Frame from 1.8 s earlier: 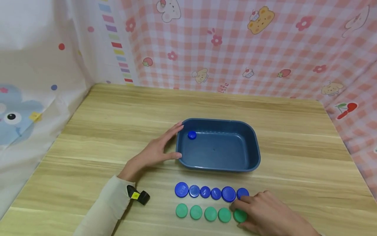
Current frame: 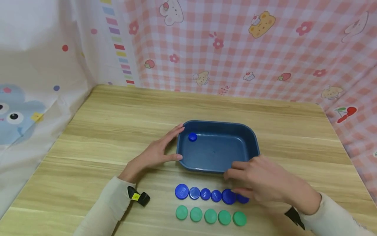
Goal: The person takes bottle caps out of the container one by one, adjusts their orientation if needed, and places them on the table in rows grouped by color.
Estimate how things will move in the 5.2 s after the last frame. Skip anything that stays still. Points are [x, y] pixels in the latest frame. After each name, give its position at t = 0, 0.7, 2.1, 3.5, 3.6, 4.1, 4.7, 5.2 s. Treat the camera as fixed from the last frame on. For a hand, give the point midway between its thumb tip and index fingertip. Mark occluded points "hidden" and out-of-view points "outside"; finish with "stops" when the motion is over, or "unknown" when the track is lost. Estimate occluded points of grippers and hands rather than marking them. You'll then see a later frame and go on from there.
small blue bottle cap: [193, 137] [193, 137] [193, 137] [196, 139] [197, 139] [201, 139] [215, 145] [228, 154]
right hand: [226, 184] [212, 155] [193, 140] [193, 142] [194, 142] [198, 143] [211, 149] [223, 157]

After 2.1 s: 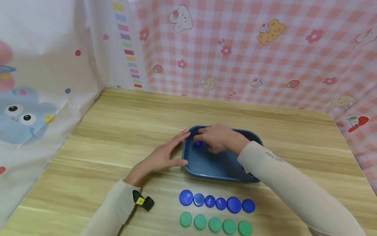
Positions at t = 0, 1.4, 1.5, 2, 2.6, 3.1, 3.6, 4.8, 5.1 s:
small blue bottle cap: [199, 143] [202, 144] [203, 144] [207, 144] [222, 151] [235, 160] [247, 169] [269, 200] [269, 204]
right hand: [199, 145] [199, 147] [200, 147] [204, 148] [217, 155] [230, 163] [242, 171] [261, 200] [261, 203]

